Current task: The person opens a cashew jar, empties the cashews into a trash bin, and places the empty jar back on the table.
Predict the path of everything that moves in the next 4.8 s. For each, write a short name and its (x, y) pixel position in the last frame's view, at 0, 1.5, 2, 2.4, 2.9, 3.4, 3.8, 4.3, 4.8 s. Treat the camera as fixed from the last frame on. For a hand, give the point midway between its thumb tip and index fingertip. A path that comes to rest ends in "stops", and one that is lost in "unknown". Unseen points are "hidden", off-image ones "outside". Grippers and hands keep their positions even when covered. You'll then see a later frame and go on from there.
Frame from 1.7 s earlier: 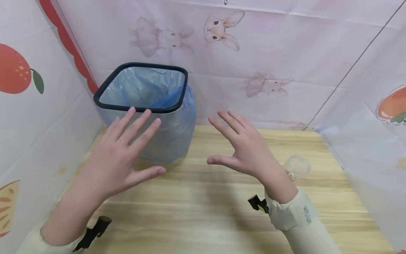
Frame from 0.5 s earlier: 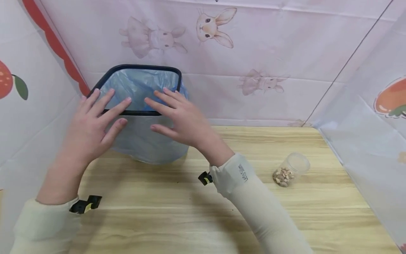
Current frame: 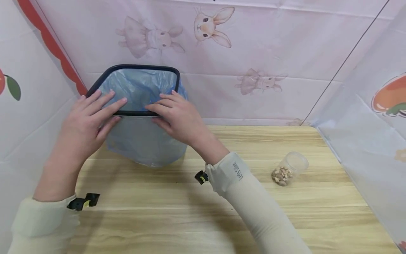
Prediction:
trash bin with blue liner: (138, 114) (160, 117) (176, 118) (187, 118) (201, 115) (211, 114) (217, 112) (221, 110) (223, 110)
left hand: (120, 111) (145, 113) (162, 114) (175, 112) (190, 110) (202, 110) (211, 109) (219, 107) (224, 107)
right hand: (146, 114) (170, 116) (187, 117) (199, 115) (215, 114) (226, 113) (235, 111) (243, 108) (247, 108)

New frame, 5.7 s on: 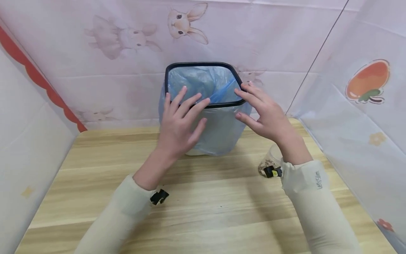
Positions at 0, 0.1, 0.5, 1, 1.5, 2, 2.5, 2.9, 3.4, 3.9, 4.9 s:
clear cashew jar: (270, 162) (270, 162) (270, 162) (270, 162) (270, 162) (281, 158) (282, 158) (281, 159) (275, 160) (262, 162) (236, 163)
clear plastic jar lid: (277, 152) (277, 152) (277, 152) (277, 152) (277, 152) (284, 153) (284, 154) (283, 154) (277, 155) (261, 155) (224, 159)
left hand: (205, 110) (206, 113) (234, 135) (262, 147) (275, 150) (288, 152) (293, 158) (291, 155) (281, 155) (268, 157) (228, 159)
right hand: (234, 105) (239, 108) (263, 123) (280, 144) (281, 154) (274, 159) (270, 159) (269, 159) (266, 160) (253, 164) (223, 166)

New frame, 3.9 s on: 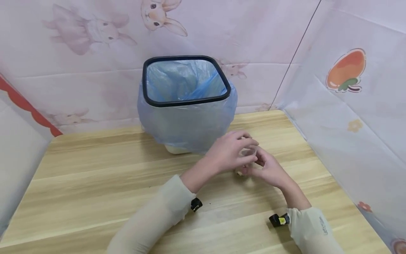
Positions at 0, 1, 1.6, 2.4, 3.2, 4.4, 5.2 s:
clear cashew jar: (246, 160) (218, 164) (202, 163) (202, 168) (199, 170) (190, 171) (196, 174)
clear plastic jar lid: (247, 151) (208, 159) (191, 156) (187, 160) (183, 162) (176, 162) (178, 167)
left hand: (254, 151) (213, 156) (199, 154) (196, 159) (192, 158) (181, 153) (190, 163)
right hand: (240, 158) (210, 163) (197, 162) (193, 167) (188, 170) (182, 167) (184, 174)

